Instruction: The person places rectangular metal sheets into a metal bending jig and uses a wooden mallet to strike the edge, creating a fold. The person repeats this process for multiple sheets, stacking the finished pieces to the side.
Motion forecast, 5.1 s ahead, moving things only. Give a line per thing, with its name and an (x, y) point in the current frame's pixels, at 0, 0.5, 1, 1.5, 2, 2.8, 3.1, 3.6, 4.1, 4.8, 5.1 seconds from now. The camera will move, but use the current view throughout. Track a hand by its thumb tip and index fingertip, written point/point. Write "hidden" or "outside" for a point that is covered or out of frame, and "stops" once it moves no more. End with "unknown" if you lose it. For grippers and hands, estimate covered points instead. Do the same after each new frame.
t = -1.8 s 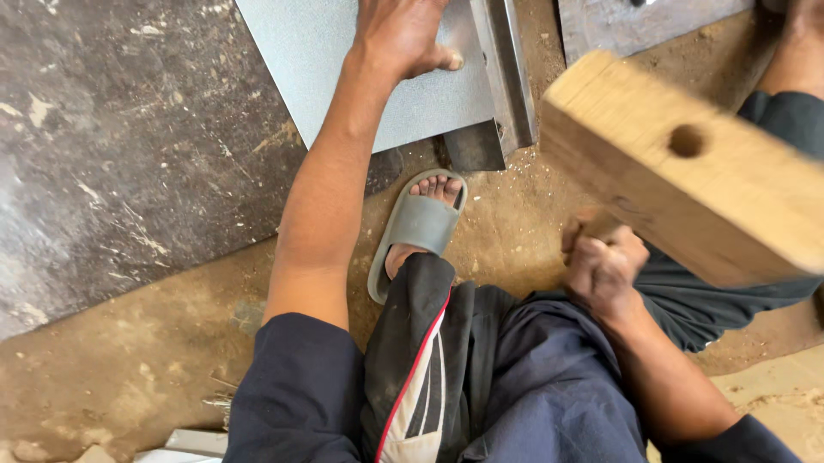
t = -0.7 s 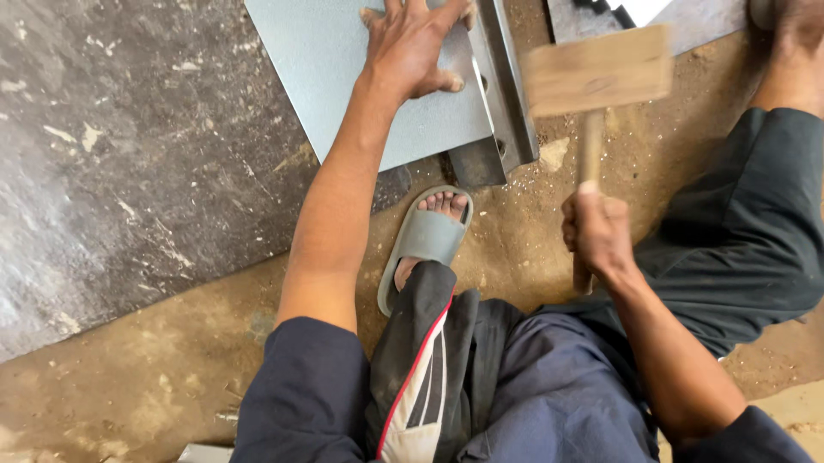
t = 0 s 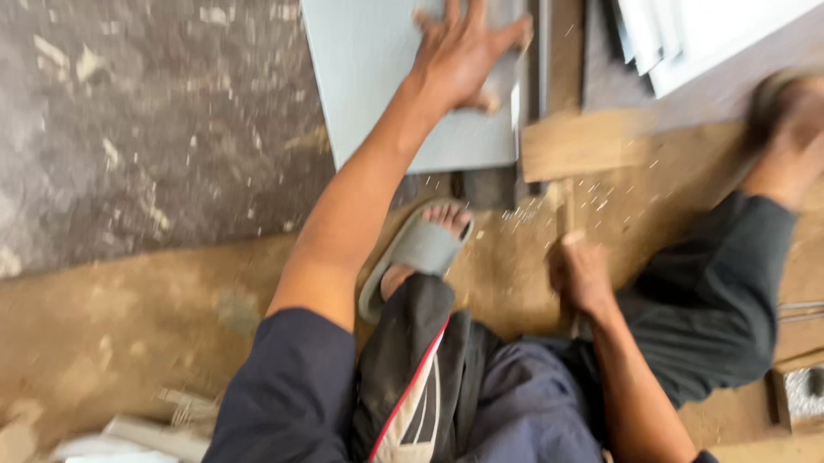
wooden mallet: (579, 157) (573, 63) outside outside outside outside outside (571, 53) (581, 122) outside outside
square metal sheet: (406, 71) (410, 59) (413, 62) (416, 64) (418, 64) (421, 64) (417, 61) (410, 67) (412, 71) (418, 61) (418, 60)
left hand: (485, 110)/(519, 32) (493, 119)/(527, 28) (497, 121)/(529, 32) (497, 119)/(530, 26) (498, 120)/(534, 30) (494, 118)/(532, 36) (508, 84)/(524, 3) (473, 26)/outside (471, 33)/outside (475, 30)/outside (478, 24)/outside
right hand: (586, 230)/(570, 263) (566, 134)/(554, 173) (580, 62)/(581, 104) (592, 101)/(584, 136) (646, 59)/(606, 100) (610, 49)/(593, 83) (625, 73)/(595, 110) (586, 173)/(575, 201) (586, 219)/(571, 247) (624, 129)/(597, 157) (623, 134)/(597, 154)

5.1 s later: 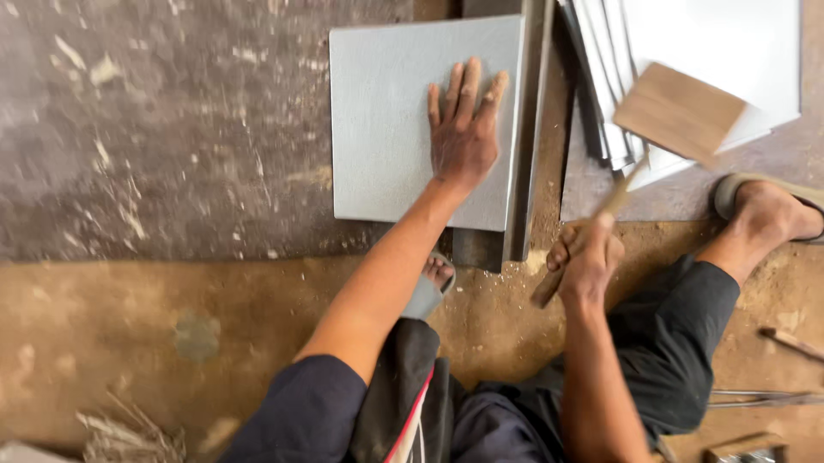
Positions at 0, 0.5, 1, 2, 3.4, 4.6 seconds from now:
wooden mallet: (672, 126) (616, 201) (631, 189) (601, 87) hidden (579, 244)
square metal sheet: (424, 125) (423, 135) (427, 137) (433, 125) (521, 129) (689, 72)
left hand: (480, 106)/(501, 75) (482, 103)/(502, 69) (481, 107)/(514, 75) (484, 111)/(518, 76) (392, 191)/(377, 164) (373, 156)/(364, 138)
right hand: (595, 220)/(571, 234) (580, 282)/(554, 299) (592, 267)/(561, 285) (586, 173)/(572, 201) (594, 214)/(596, 215) (813, 188)/outside

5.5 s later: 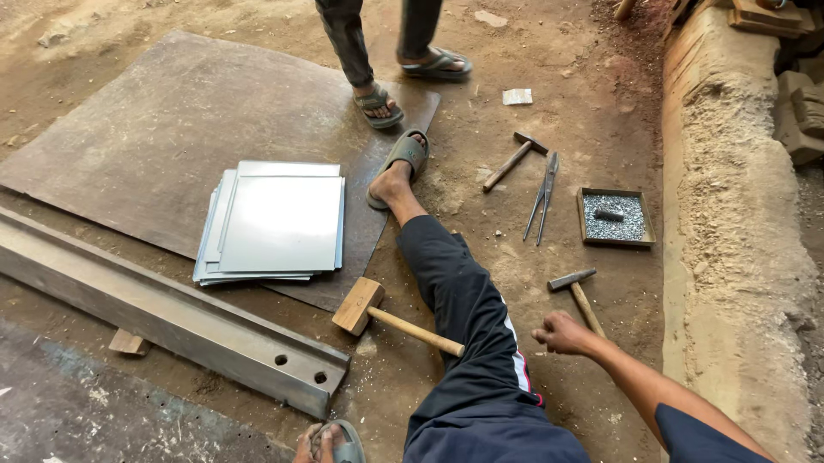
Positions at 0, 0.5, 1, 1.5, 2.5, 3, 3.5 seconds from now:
left hand: (325, 412)/(315, 404) (336, 405)/(325, 399) (325, 386)/(311, 381) outside outside (324, 394)/(300, 406) (327, 378)/(283, 398)
right hand: (529, 332)/(546, 343) (527, 345)/(543, 357) (421, 228)/(432, 218) unknown

